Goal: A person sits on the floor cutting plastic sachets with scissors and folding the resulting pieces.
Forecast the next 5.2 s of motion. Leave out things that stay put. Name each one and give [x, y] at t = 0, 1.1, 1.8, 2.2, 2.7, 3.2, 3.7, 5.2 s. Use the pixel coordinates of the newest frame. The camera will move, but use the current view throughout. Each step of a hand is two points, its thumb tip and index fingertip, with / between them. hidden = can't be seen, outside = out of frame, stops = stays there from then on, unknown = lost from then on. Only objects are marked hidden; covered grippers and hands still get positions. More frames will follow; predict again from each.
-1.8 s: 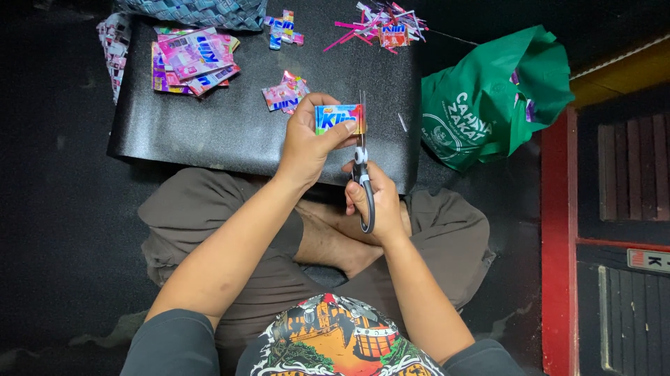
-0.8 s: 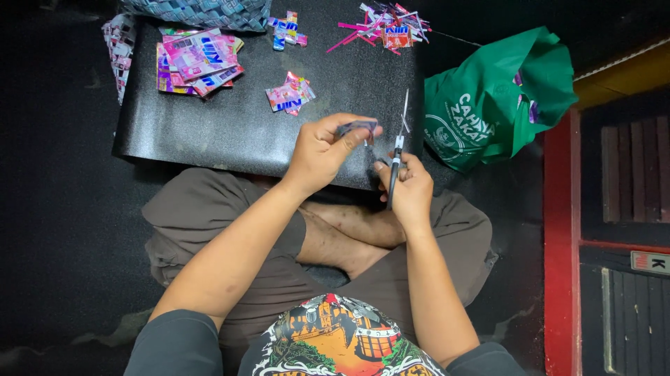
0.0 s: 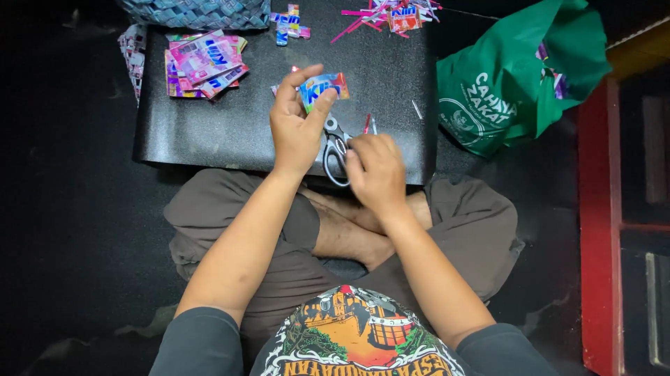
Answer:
black and white scissors: [334, 139] [354, 150] stops
blue Klin sachet: [325, 90] [324, 88] [323, 88] [355, 115] [369, 128] stops
thin sachet offcut strips: [370, 125] [392, 35] hidden hidden hidden hidden hidden hidden
left hand: [332, 98]/[319, 72] [334, 98]/[321, 72] [338, 94]/[324, 75] [358, 115]/[349, 122] [364, 126]/[364, 126] [365, 124]/[369, 119] [358, 121]/[361, 119] [365, 133]/[366, 117]
right hand: [349, 154]/[349, 143] [415, 19]/[418, 18] [388, 43]/[384, 30] [390, 114]/[387, 96] [379, 134]/[388, 114] [395, 125]/[392, 119] [386, 118]/[384, 114] [386, 122]/[387, 118]

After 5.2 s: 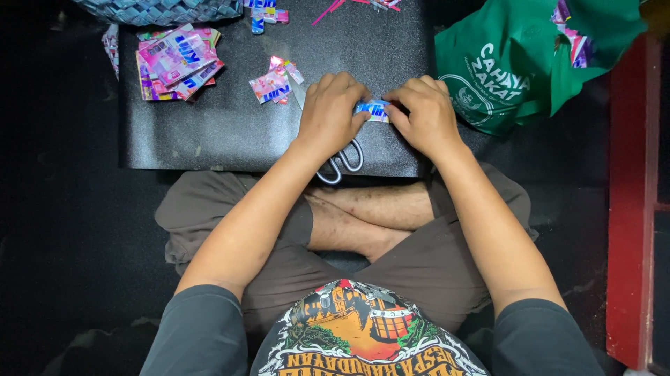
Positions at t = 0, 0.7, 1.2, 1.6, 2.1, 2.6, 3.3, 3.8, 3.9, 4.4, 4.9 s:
black and white scissors: [335, 157] [335, 157] [335, 157] [335, 157] [335, 157] [335, 157] [335, 157] [330, 135] [334, 140] [443, 265] [470, 138]
blue Klin sachet: [373, 111] [377, 110] [380, 114] [381, 111] [402, 121] [406, 111] [402, 117] [402, 120] [403, 117] [399, 119] [394, 115]
left hand: [365, 118]/[364, 101] [365, 105]/[363, 107] [369, 119]/[367, 105] [369, 115]/[365, 105] [398, 99]/[397, 107] [398, 126]/[402, 110] [397, 129]/[403, 106] [398, 130]/[404, 107] [398, 130]/[403, 106] [392, 138]/[401, 108] [390, 128]/[393, 100]
right hand: [386, 105]/[386, 100] [388, 113]/[390, 112] [392, 110]/[395, 113] [391, 113]/[396, 112] [401, 133]/[410, 121] [398, 145]/[404, 135] [406, 164]/[403, 155] [327, 175]/[337, 155] [332, 180]/[346, 160] [451, 312]/[411, 242] [460, 171]/[457, 129]

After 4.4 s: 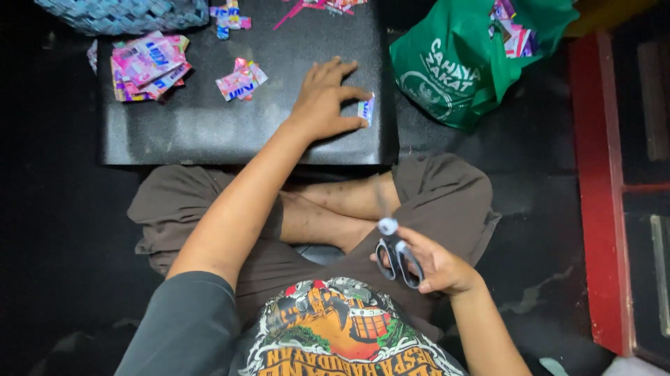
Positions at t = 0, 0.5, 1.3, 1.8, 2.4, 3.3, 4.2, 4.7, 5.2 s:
black and white scissors: [390, 233] [421, 114] [410, 117] [409, 104] [409, 104] [412, 92] [408, 81] [420, 85] [419, 90]
right hand: [422, 289]/[384, 226] [426, 153]/[419, 113] [380, 113]/[401, 118] [378, 106]/[399, 106] [377, 105]/[397, 107] [375, 99]/[396, 96] [388, 77]/[401, 84] [379, 93]/[403, 90] [381, 97]/[405, 95]

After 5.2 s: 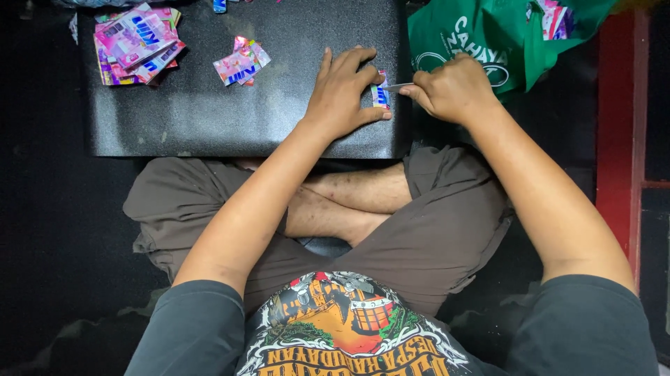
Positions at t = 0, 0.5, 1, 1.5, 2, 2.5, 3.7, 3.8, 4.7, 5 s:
black and white scissors: [445, 79] [447, 94] [456, 114] [407, 105] [376, 100] [375, 99] [370, 113] stops
blue Klin sachet: [381, 94] [378, 93] [364, 109] [369, 84] [362, 74] [358, 71] [375, 85] [374, 84] [368, 81] [363, 76]
left hand: [386, 119]/[376, 84] [385, 119]/[376, 84] [372, 111]/[383, 72] [367, 86]/[369, 77] [354, 77]/[341, 42] [361, 78]/[349, 53] [362, 95]/[366, 64] [361, 93]/[366, 64] [356, 86]/[357, 65] [355, 86]/[357, 67]
right hand: [402, 85]/[429, 84] [404, 103]/[431, 103] [450, 68]/[440, 84] [398, 90]/[406, 69] [380, 96]/[380, 67] [377, 99]/[388, 84] [380, 87]/[380, 75] [379, 88]/[380, 76] [367, 91]/[373, 89] [361, 94]/[367, 87]

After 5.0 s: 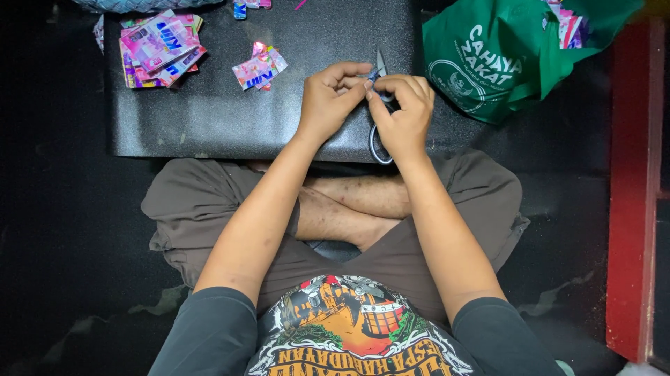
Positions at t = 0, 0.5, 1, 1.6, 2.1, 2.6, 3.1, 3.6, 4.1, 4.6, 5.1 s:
blue Klin sachet: [373, 77] [366, 82] [366, 78] [366, 66] [371, 65] [369, 70] [377, 71] [366, 77] [366, 77] [357, 72] [358, 71]
left hand: [364, 88]/[368, 69] [357, 86]/[356, 69] [358, 83]/[352, 64] [354, 80]/[359, 57] [363, 77]/[366, 58] [364, 77]/[367, 67] [369, 84]/[370, 69] [361, 82]/[363, 75] [355, 84]/[355, 77] [345, 77]/[347, 70] [346, 76]/[350, 69]
right hand: [370, 95]/[377, 89] [378, 90]/[381, 91] [370, 84]/[374, 84] [378, 79]/[383, 75] [375, 71]/[379, 68] [367, 79]/[376, 76] [378, 80]/[385, 89] [370, 78]/[374, 76] [371, 80]/[373, 79] [363, 79]/[360, 72] [358, 81]/[362, 75]

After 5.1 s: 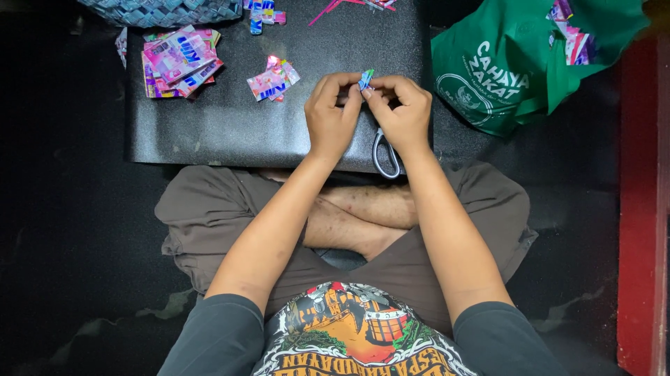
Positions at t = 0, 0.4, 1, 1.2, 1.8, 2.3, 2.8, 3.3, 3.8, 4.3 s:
blue Klin sachet: [365, 80] [376, 81] [391, 75] [385, 75] [373, 82] [374, 85] [381, 81] stops
left hand: [354, 85]/[358, 79] [365, 91]/[373, 84] [380, 99]/[381, 72] [377, 97]/[376, 75] [371, 95]/[375, 81] [361, 91]/[365, 80] [360, 95]/[371, 81] [370, 95]/[372, 85] [360, 97]/[361, 78] [373, 105]/[387, 74]
right hand: [366, 91]/[370, 85] [383, 85]/[383, 87] [398, 81]/[397, 92] [392, 83]/[393, 91] [386, 86]/[386, 80] [380, 93]/[383, 95] [391, 88]/[395, 90] [392, 89]/[396, 90] [395, 89]/[399, 90] [397, 86]/[401, 86]

